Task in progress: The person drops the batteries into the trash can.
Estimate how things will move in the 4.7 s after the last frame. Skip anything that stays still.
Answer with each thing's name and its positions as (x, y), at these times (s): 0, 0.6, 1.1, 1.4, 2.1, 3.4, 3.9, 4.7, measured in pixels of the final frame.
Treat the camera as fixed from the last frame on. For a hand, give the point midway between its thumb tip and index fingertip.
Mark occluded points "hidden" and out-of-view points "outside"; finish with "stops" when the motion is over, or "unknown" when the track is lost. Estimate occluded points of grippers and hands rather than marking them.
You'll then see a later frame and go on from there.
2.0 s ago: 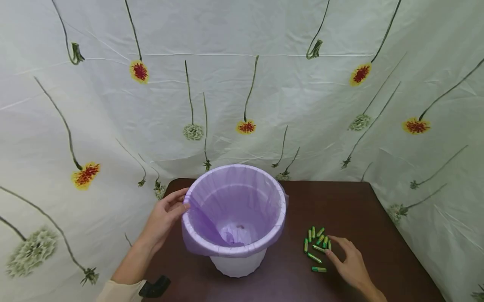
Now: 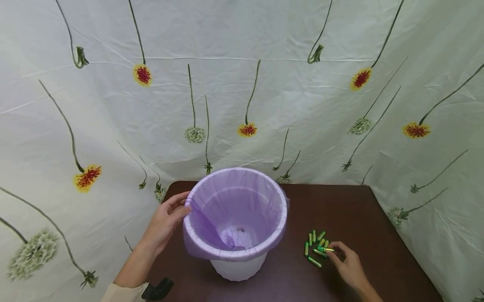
green and gold battery: (325, 249) (326, 228) (321, 214) (317, 208) (303, 187) (231, 237) stops
right hand: (317, 248) (316, 228) (311, 214) (309, 208) (294, 186) (246, 165) (260, 174) (284, 184)

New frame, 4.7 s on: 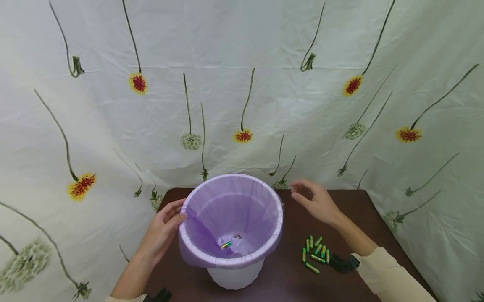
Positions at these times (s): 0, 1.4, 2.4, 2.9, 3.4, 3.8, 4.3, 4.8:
green and gold battery: (312, 268) (312, 268) (312, 268) (315, 265) (318, 262) (318, 254) (316, 241) (316, 229)
right hand: (280, 189) (306, 236) (304, 268) (306, 266) (310, 262) (309, 255) (309, 242) (309, 231)

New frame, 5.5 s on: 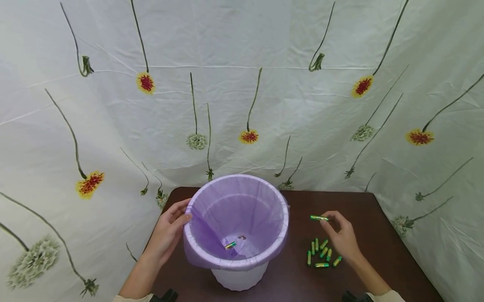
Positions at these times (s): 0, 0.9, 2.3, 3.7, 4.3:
green and gold battery: (319, 218) (309, 197) (248, 172) (227, 240) (227, 240)
right hand: (310, 218) (300, 196) (240, 169) (274, 180) (292, 186)

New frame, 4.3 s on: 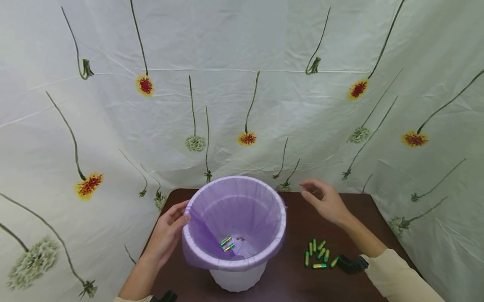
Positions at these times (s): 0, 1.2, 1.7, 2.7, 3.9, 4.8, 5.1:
green and gold battery: (320, 266) (320, 266) (320, 266) (319, 265) (320, 259) (324, 242) (321, 235)
right hand: (290, 188) (312, 213) (312, 228) (308, 260) (309, 259) (315, 242) (313, 234)

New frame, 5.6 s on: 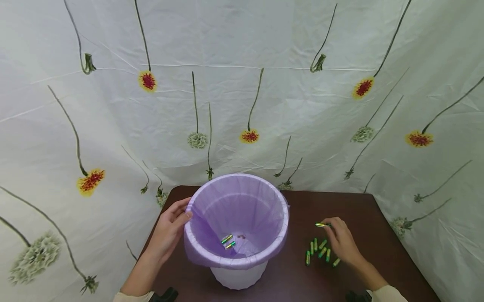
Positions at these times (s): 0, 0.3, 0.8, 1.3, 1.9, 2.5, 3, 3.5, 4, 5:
green and gold battery: (323, 225) (320, 219) (317, 209) (313, 202) (299, 192) (281, 184) (259, 184) (228, 245) stops
right hand: (313, 223) (311, 217) (306, 209) (303, 201) (289, 192) (269, 185) (249, 185) (235, 170) (246, 174) (281, 189)

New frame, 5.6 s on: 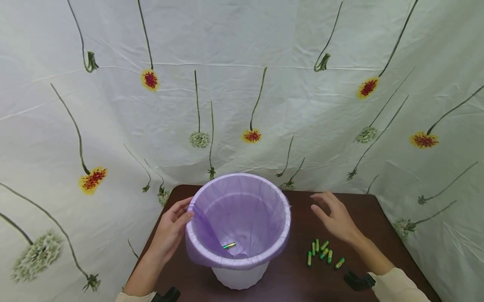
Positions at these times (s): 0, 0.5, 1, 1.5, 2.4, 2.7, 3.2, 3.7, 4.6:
green and gold battery: (340, 263) (340, 263) (340, 263) (340, 263) (338, 265) (338, 266) (338, 260) (334, 244) (322, 209)
right hand: (301, 201) (314, 216) (320, 225) (325, 246) (327, 263) (327, 266) (328, 261) (325, 242) (310, 207)

